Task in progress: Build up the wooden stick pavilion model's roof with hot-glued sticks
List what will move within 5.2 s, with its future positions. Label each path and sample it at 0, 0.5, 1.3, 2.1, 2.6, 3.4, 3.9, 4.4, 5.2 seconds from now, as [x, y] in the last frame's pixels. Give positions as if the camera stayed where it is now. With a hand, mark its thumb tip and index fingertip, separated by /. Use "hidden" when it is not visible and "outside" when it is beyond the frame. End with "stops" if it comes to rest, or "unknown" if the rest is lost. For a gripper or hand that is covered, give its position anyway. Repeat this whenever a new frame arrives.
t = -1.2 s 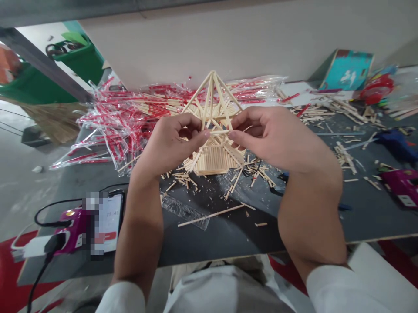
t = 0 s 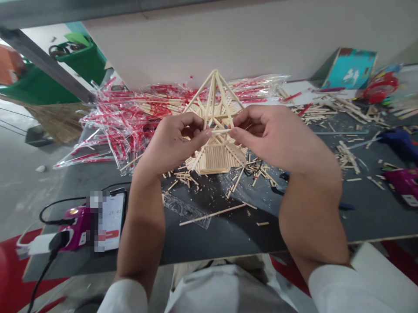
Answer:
left hand: [210, 138]/[207, 137] [211, 135]/[207, 137] [210, 135]/[206, 138] [210, 136]/[207, 137] [211, 136]/[208, 137] [211, 135]/[205, 139] [210, 146]/[202, 133] [209, 145]/[202, 133] [213, 133]/[207, 137]
right hand: [231, 132]/[230, 134] [229, 132]/[230, 134] [229, 133]/[231, 133] [233, 136]/[233, 137] [233, 136]/[234, 137] [229, 133]/[221, 126] [227, 130]/[218, 132] stops

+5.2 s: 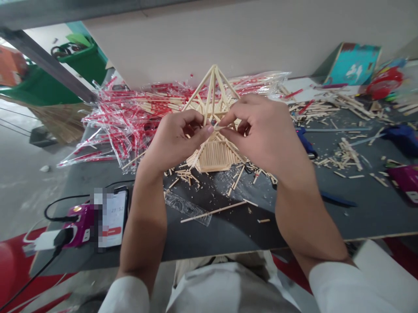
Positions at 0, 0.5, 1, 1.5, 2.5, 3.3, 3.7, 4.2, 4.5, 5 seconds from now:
short wooden stick: [217, 128] [219, 127] [220, 129] [217, 128] [218, 129] [234, 193] [218, 189] [222, 194] [227, 201] [225, 196]
dark blue cutting pliers: [334, 200] [334, 200] [334, 200] [334, 200] [334, 200] [334, 200] [310, 210] [305, 200] [314, 203] [246, 229]
left hand: [213, 129]/[207, 134] [212, 130]/[208, 135] [211, 131]/[204, 138] [210, 131]/[202, 138] [210, 133]/[201, 139] [227, 201]/[226, 196] [217, 199]/[222, 193] [217, 200]/[223, 201] [227, 206]/[231, 205] [234, 204]/[229, 202]
right hand: [224, 129]/[220, 130] [224, 130]/[222, 130] [250, 144]/[244, 113] [226, 131]/[220, 119] [231, 135]/[224, 126] [239, 199]/[232, 196] [291, 223]/[326, 193] [308, 210]/[321, 194] [313, 215]/[309, 204] [250, 233]/[235, 215]

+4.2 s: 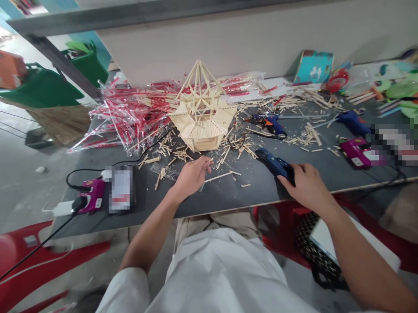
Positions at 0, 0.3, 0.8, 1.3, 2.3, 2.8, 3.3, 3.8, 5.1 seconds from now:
short wooden stick: [211, 160] [215, 162] [212, 156] [207, 155] [203, 153] stops
dark blue cutting pliers: [277, 167] [281, 165] [224, 166] [217, 166] [213, 165] [213, 166] [212, 166] stops
left hand: [207, 164]/[212, 166] [214, 164]/[218, 167] [218, 158]/[216, 163] [213, 157]/[208, 164] [208, 154]/[202, 163] [209, 154]/[203, 163] [207, 153]/[202, 162] [206, 154]/[201, 161] [204, 156]/[201, 164]
right hand: [280, 175]/[291, 164] [282, 175]/[281, 172] [230, 179]/[221, 174] [222, 184]/[217, 173] [219, 182]/[215, 174] [219, 182]/[214, 174] [216, 181]/[214, 174] [214, 180]/[214, 183] [219, 177]/[214, 184]

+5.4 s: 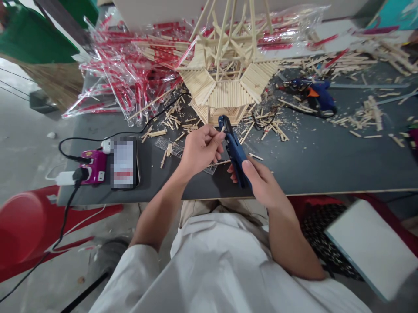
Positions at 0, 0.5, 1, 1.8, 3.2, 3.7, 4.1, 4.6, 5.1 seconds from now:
short wooden stick: [223, 130] [220, 130] [219, 130] [217, 132] [215, 131] [222, 131] [227, 133] [235, 137] [238, 137]
dark blue cutting pliers: [235, 151] [232, 149] [230, 150] [228, 147] [227, 146] [241, 144] [309, 146] [332, 137] [360, 121]
left hand: [225, 133]/[220, 142] [222, 134]/[217, 143] [219, 135]/[217, 142] [219, 135]/[216, 146] [217, 135]/[215, 146] [231, 134]/[222, 145] [230, 136]/[230, 144] [227, 141]/[236, 141] [231, 140]/[237, 144]
right hand: [242, 160]/[231, 167] [238, 162]/[230, 170] [236, 163]/[229, 170] [232, 164]/[226, 162] [230, 162]/[233, 163] [245, 162]/[243, 164] [302, 161]/[311, 155] [313, 149]/[330, 137] [243, 135]/[243, 138]

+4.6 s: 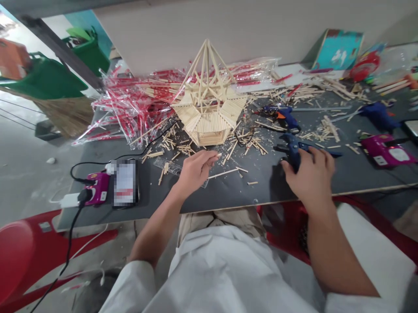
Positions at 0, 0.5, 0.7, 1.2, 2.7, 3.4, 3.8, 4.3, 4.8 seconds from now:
short wooden stick: [219, 155] [218, 155] [222, 139] [219, 93] [217, 91] [211, 94] stops
dark blue cutting pliers: [297, 150] [309, 145] stops
left hand: [213, 158]/[221, 157] [214, 157]/[219, 160] [217, 143]/[221, 146] [214, 94]/[217, 96] [215, 90]/[215, 95] [214, 93]/[214, 91] [210, 95]/[213, 94] stops
right hand: [285, 161]/[296, 150] [220, 154]/[221, 156] [227, 135]/[225, 139] [227, 96]/[221, 81] [228, 91]/[219, 92] [225, 90]/[217, 90] stops

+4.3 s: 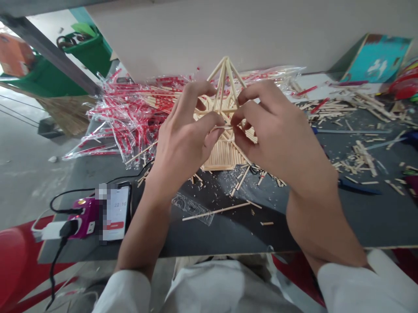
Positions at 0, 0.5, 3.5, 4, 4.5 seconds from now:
short wooden stick: [224, 127] [223, 127] [217, 181] stops
blue hot glue gun with orange trigger: [316, 133] [316, 133] hidden [277, 135] [259, 134]
left hand: [222, 128]/[223, 127] [220, 127]/[223, 127] [212, 186]/[214, 184] [212, 185]/[213, 182] [212, 184]/[215, 178]

